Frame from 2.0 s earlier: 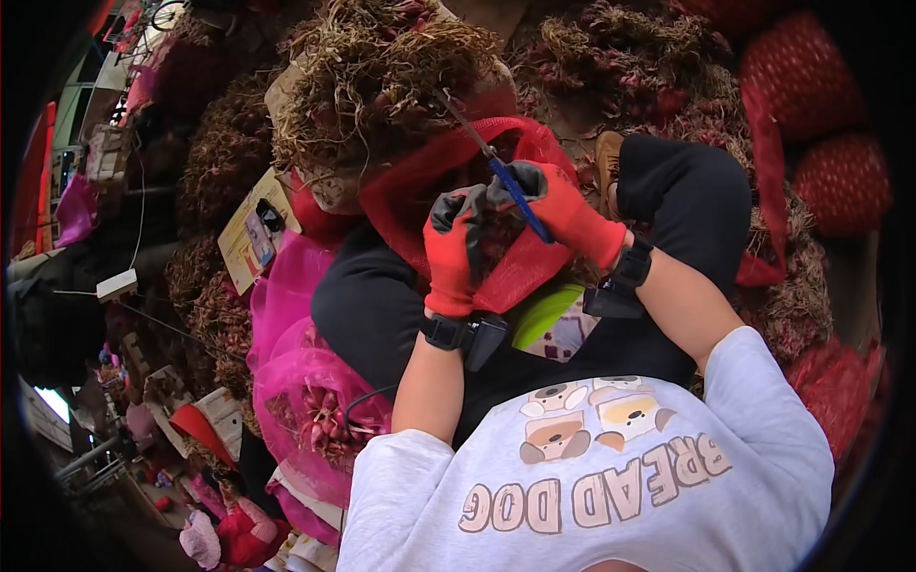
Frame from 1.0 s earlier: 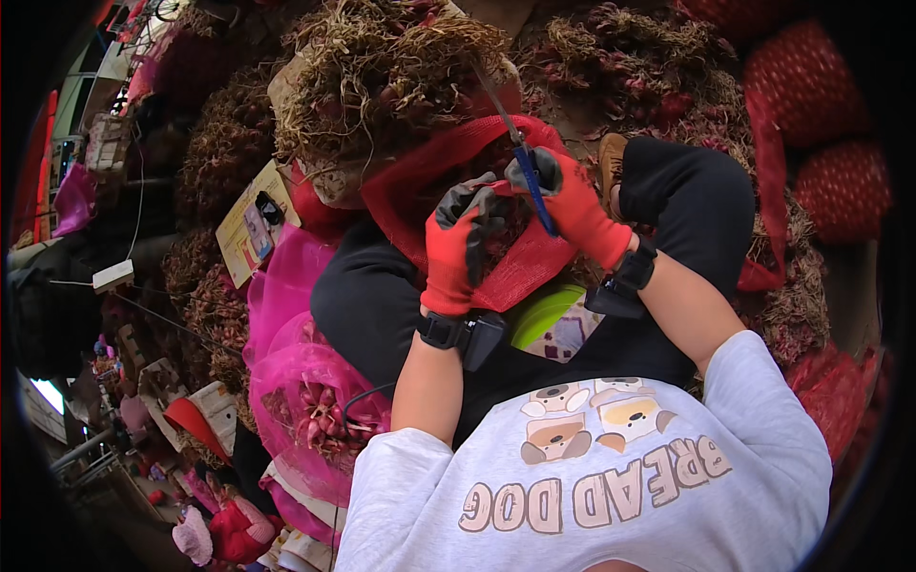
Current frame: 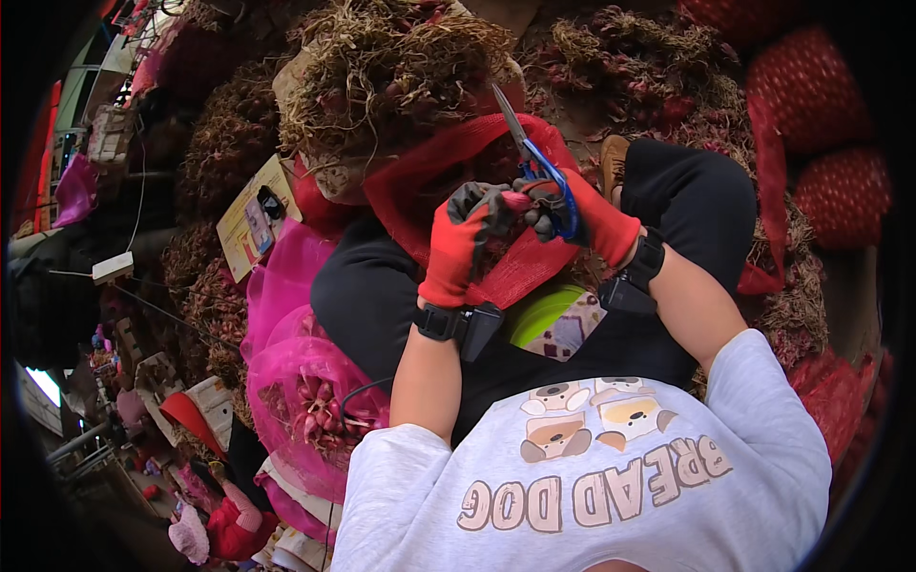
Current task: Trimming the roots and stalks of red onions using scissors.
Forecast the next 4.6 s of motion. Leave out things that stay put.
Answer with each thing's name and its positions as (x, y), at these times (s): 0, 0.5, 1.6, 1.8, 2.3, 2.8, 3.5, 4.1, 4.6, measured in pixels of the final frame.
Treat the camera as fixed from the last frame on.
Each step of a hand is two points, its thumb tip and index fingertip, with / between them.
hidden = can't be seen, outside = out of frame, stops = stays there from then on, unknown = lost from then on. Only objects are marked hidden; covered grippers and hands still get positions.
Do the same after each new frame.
blue-handled scissors: (525, 146) (529, 124) (539, 104) (553, 95) (486, 93) (446, 17) (434, 45) (496, 124) (441, 99)
small cluster of red onions with roots: hidden hidden hidden (452, 97) (425, 104) (417, 39) (400, 119) (402, 116) (363, 99)
large bunch of red onions with dry stalks: (392, 74) (392, 74) (406, 38) (424, 31) (409, 29) (385, 12) (376, 25) (397, 28) (391, 21)
left hand: (497, 197)/(503, 195) (456, 185)/(448, 172) (448, 88)/(456, 93) (427, 78)/(440, 82) (411, 90)/(423, 95) (420, 42)/(420, 43) (401, 139)/(395, 112) (395, 134)/(395, 108) (342, 95)/(358, 86)
right hand: (527, 181)/(515, 183) (525, 157)/(520, 163) (535, 130)/(527, 122) (545, 129)/(534, 118) (498, 120)/(499, 120) (443, 45)/(436, 20) (452, 76)/(455, 45) (512, 143)/(512, 150) (456, 109)/(463, 133)

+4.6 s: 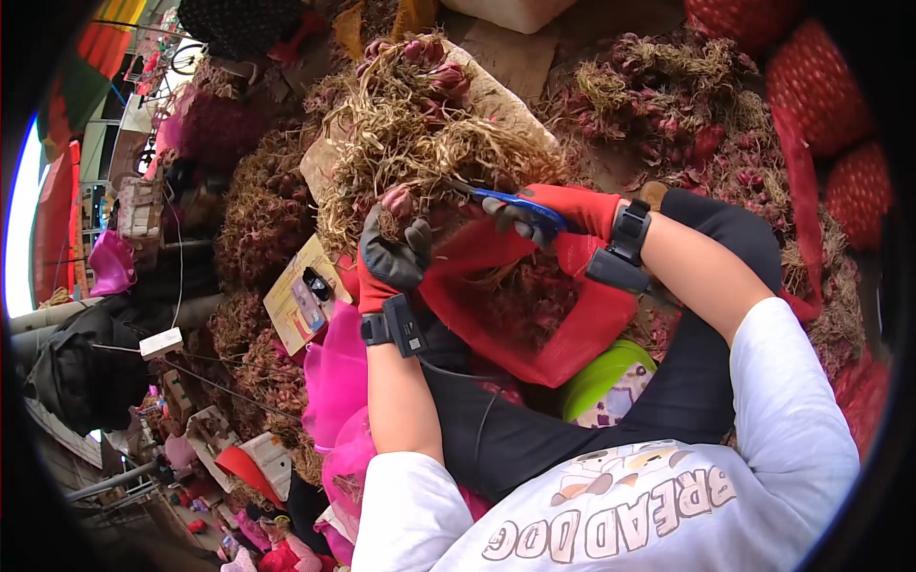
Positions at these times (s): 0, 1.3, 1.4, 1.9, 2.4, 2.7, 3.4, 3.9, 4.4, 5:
blue-handled scissors: (479, 193) (486, 187) (484, 200) (488, 233) (483, 240) (471, 233) (491, 246) (484, 245) (489, 174) (584, 240)
small cluster of red onions with roots: (399, 202) (415, 224) (412, 231) (410, 243) (407, 248) (412, 243) (410, 253) (421, 250) (429, 233) (562, 313)
large bunch of red onions with dry stalks: (418, 136) (417, 139) (414, 142) (415, 144) (417, 149) (419, 150) (419, 151) (421, 147) (412, 143) (419, 160)
left hand: (378, 199)/(392, 188) (412, 236)/(406, 215) (406, 249)/(399, 222) (407, 263)/(403, 226) (403, 274)/(391, 216) (411, 271)/(398, 220) (409, 275)/(400, 226) (415, 267)/(415, 226) (427, 258)/(413, 209) (597, 343)/(570, 318)
right hand: (497, 204)/(506, 225) (503, 212)/(504, 228) (493, 215)/(499, 247) (490, 236)/(504, 267) (490, 247)/(516, 290) (478, 238)/(500, 283) (503, 246)/(512, 291) (490, 246)/(512, 297) (494, 218)/(502, 224) (576, 286)/(556, 286)

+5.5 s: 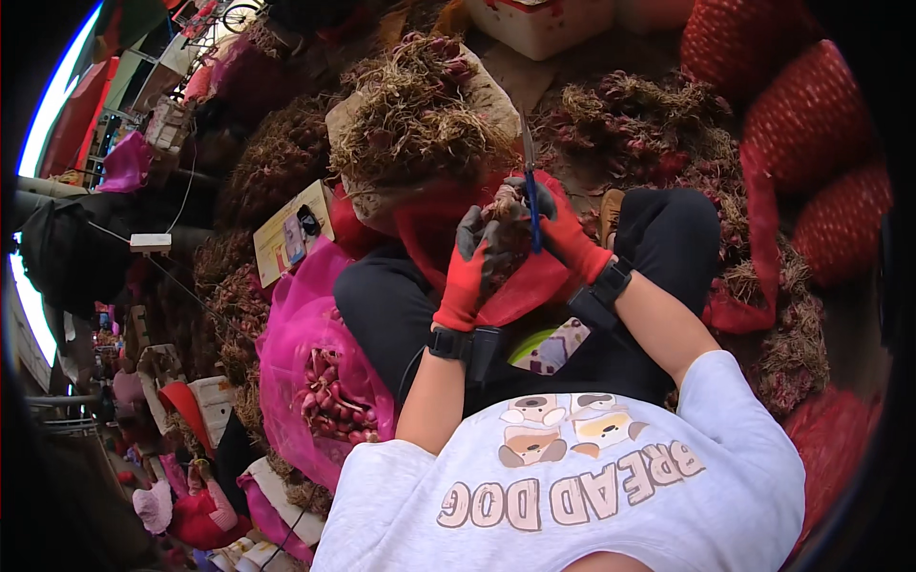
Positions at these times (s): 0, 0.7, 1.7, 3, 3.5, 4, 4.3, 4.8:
blue-handled scissors: (530, 174) (519, 183) (619, 134) (548, 150) (511, 182) (513, 176) (511, 181) (519, 180)
small cluster of red onions with roots: (504, 209) (507, 213) (482, 234) (532, 193) (508, 216) (511, 218) (501, 217) (504, 211)
large bunch of red onions with dry stalks: (419, 117) (419, 117) (419, 117) (435, 94) (430, 112) stops
left hand: (491, 231)/(490, 211) (521, 233)/(513, 206) (479, 235)/(471, 214) (447, 120)/(403, 90) (365, 283)/(368, 257) (505, 226)/(507, 207) (498, 231)/(496, 215) (498, 215)/(489, 200)
right hand: (518, 212)/(512, 189) (510, 222)/(513, 193) (591, 134)/(571, 129) (537, 184)/(531, 182) (509, 220)/(507, 217) (517, 204)/(509, 209) (516, 226)/(510, 216) (522, 221)/(521, 210)

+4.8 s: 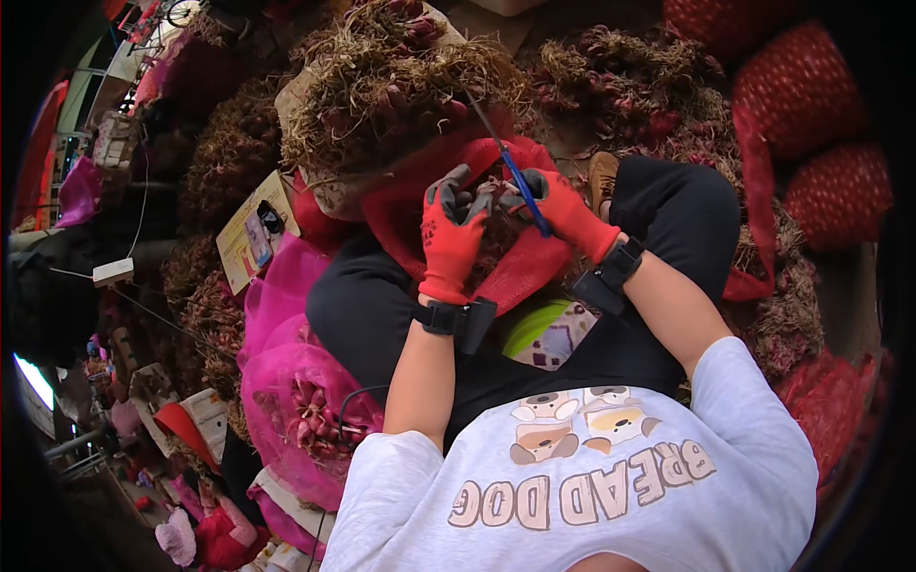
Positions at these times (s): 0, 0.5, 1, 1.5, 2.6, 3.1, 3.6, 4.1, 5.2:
blue-handled scissors: (505, 154) (504, 151) (526, 140) (516, 140) (522, 133) (524, 131) (522, 139) (518, 159) (503, 178)
small cluster of red onions with roots: (491, 193) (494, 204) (502, 200) (502, 192) (496, 190) (501, 191) (517, 192) (522, 206) (493, 197)
left hand: (486, 200)/(473, 182) (488, 214)/(481, 194) (472, 204)/(478, 197) (501, 217)/(486, 191) (483, 210)/(486, 202) (491, 210)/(493, 195) (492, 212)/(492, 194) (495, 219)/(503, 193) (489, 212)/(493, 209)
right hand: (513, 203)/(510, 189) (515, 209)/(511, 194) (521, 180)/(510, 181) (516, 191)/(512, 183) (520, 181)/(508, 173) (522, 184)/(513, 170) (522, 184)/(511, 188) (535, 222)/(511, 200) (504, 215)/(506, 183)

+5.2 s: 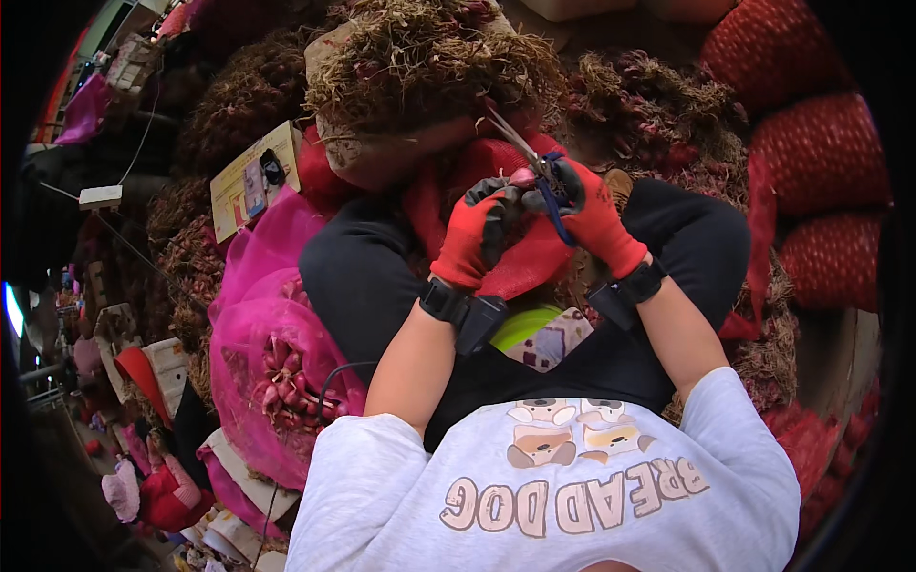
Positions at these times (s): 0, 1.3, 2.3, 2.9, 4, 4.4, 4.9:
blue-handled scissors: (538, 166) (571, 158) (572, 135) (572, 135) (586, 143) (594, 140) (585, 145)
small cluster of red onions with roots: (524, 183) (550, 199) (538, 182) (541, 180) (551, 182) (544, 175) (559, 184)
left hand: (518, 197)/(521, 196) (535, 196)/(527, 172) (538, 200)/(525, 174) (539, 194)/(526, 172) (530, 195)/(529, 176) (535, 215)/(538, 199) (524, 198)/(519, 185)
right hand: (532, 203)/(540, 173) (559, 191)/(547, 189) (570, 178)/(544, 167) (564, 179)/(547, 173) (570, 194)/(557, 176) (562, 183)/(559, 169) (573, 202)/(564, 179)

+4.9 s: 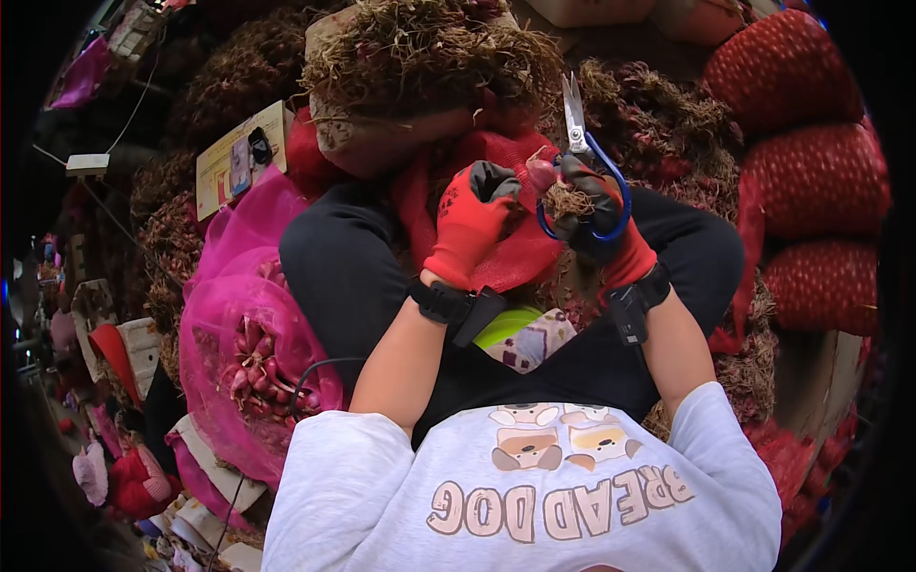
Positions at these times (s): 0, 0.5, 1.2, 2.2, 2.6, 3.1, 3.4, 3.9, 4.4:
blue-handled scissors: (580, 143) (569, 150) (562, 153) (543, 148) (568, 135) (551, 139) (578, 175) (547, 233) (513, 272)
small cluster of red onions with roots: (550, 180) (544, 188) (538, 187) (532, 211) (509, 176) (525, 200) (461, 140) (474, 165) (468, 229)
left hand: (512, 192)/(508, 179) (516, 212)/(524, 184) (548, 237)/(541, 223) (507, 183)/(516, 177) (517, 190)/(519, 184) (514, 203)/(512, 177) (443, 148)/(440, 134) (461, 174)/(457, 161) (455, 222)/(450, 214)
right hand: (563, 199)/(555, 175) (552, 185)/(553, 172) (549, 184)/(553, 164) (537, 197)/(530, 180) (556, 174)/(543, 165) (547, 175)/(533, 170) (577, 208)/(597, 179) (541, 265)/(563, 256) (524, 301)/(538, 290)

